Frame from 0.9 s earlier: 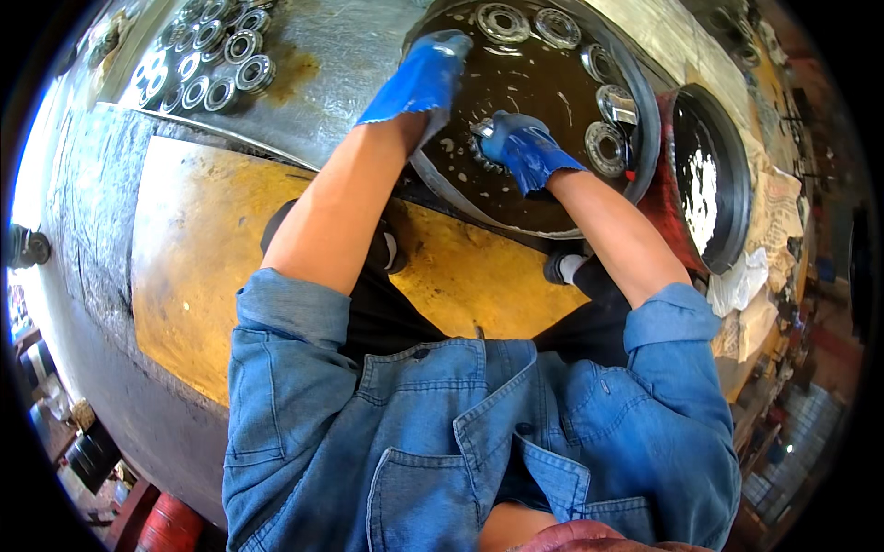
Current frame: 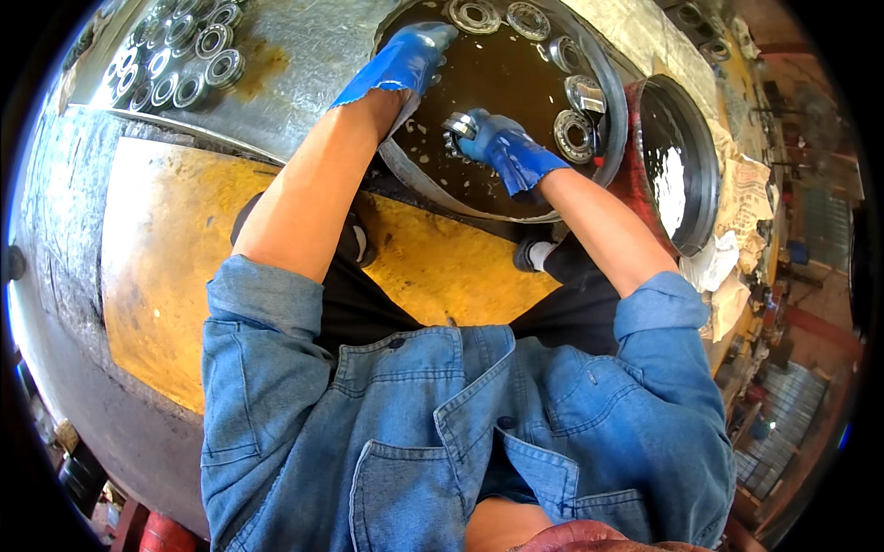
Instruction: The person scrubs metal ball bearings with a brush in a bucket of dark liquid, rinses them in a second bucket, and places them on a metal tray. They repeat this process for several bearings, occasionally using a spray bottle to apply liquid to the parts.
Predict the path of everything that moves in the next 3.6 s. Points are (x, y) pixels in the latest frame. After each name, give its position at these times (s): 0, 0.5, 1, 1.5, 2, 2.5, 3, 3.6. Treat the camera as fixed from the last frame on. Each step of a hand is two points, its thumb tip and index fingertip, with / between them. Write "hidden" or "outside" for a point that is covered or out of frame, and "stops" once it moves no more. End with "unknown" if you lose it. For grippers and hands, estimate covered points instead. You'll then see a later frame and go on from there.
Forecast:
metal ball bearing: (460, 127) (466, 126) (468, 126) (466, 124) (473, 114) (477, 119) (494, 104) hidden
left hand: (453, 29)/(455, 26) (457, 39)/(471, 44) (452, 40)/(465, 51) (456, 42)/(465, 54) (454, 44)/(459, 52) (458, 50)/(463, 56) (505, 65)/(503, 75) (487, 72)/(488, 83)
right hand: (457, 138)/(471, 122) (461, 142)/(471, 121) (458, 139)/(483, 128) (456, 139)/(480, 130) (462, 132)/(486, 121) (477, 129)/(495, 117) (522, 81)/(503, 72) (500, 75)/(474, 70)

